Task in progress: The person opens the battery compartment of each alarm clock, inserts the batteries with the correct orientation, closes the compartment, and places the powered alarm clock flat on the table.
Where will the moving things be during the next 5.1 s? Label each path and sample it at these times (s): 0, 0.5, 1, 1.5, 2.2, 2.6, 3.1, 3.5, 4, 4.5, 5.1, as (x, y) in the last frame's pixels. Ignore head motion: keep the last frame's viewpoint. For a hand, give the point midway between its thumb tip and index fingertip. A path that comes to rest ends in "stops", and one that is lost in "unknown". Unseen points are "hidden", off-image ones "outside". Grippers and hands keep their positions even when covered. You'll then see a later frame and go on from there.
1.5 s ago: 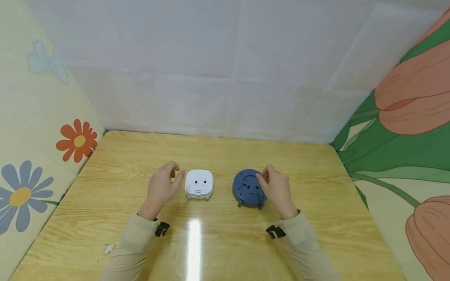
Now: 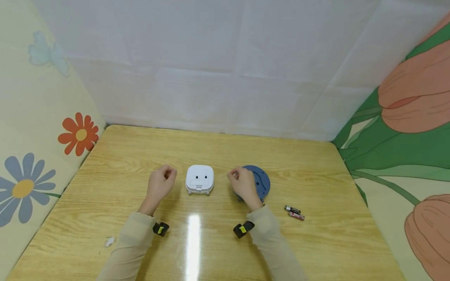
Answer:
left hand: (175, 174) (177, 174) (180, 172) (185, 171) (191, 174) (192, 175) (198, 182) (200, 186) stops
right hand: (230, 175) (219, 175) (215, 176) stops

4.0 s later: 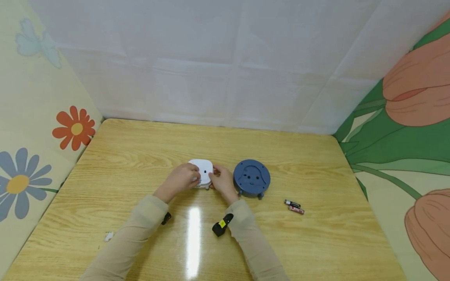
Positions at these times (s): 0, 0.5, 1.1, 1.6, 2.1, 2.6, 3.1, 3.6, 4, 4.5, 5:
white battery cover: (203, 179) (203, 179) (204, 179) (203, 179) (204, 177) (204, 175) (202, 174) (195, 174) (190, 174) (181, 175) (174, 177)
left hand: (200, 182) (200, 183) (199, 183) (198, 181) (198, 181) (198, 179) (198, 177) (192, 176) (187, 177) (178, 178) (170, 181)

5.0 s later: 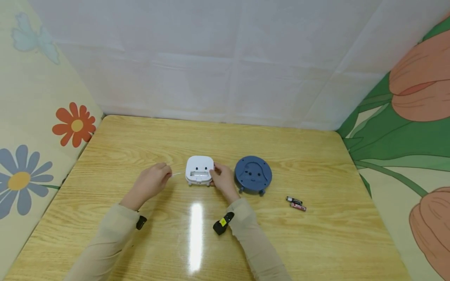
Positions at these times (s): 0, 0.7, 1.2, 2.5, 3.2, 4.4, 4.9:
white battery cover: (174, 174) (165, 180) (165, 183) (166, 185) (155, 188) stops
left hand: (170, 178) (161, 183) (160, 186) (163, 187) (172, 176) (178, 167) (187, 166)
right hand: (213, 166) (212, 166) (212, 166) (213, 166) (213, 166) (218, 173) (222, 177)

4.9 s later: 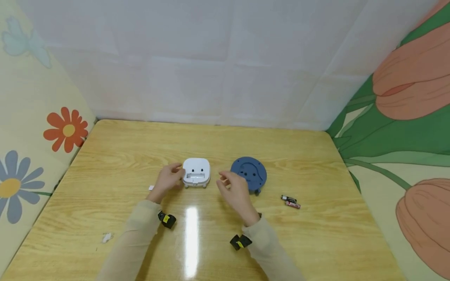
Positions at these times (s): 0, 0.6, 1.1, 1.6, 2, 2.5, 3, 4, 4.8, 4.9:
right hand: (219, 178) (231, 180) (249, 180) (265, 182) (276, 183) (284, 185) (291, 190) (286, 196) stops

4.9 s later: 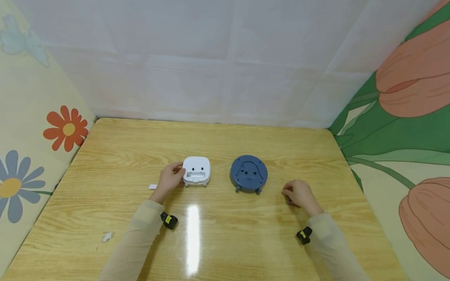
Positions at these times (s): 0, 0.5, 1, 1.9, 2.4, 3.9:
black battery: (285, 194) (285, 194) (286, 188) (281, 175) (273, 173) (242, 170)
right hand: (286, 193) (286, 193) (287, 187) (282, 176) (274, 174) (239, 171)

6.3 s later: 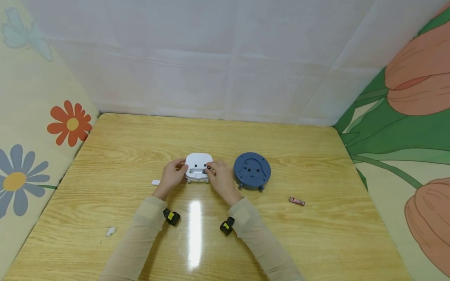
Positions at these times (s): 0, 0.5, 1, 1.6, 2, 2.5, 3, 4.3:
black battery: (207, 169) (207, 170) (203, 171) (200, 172) (198, 171) stops

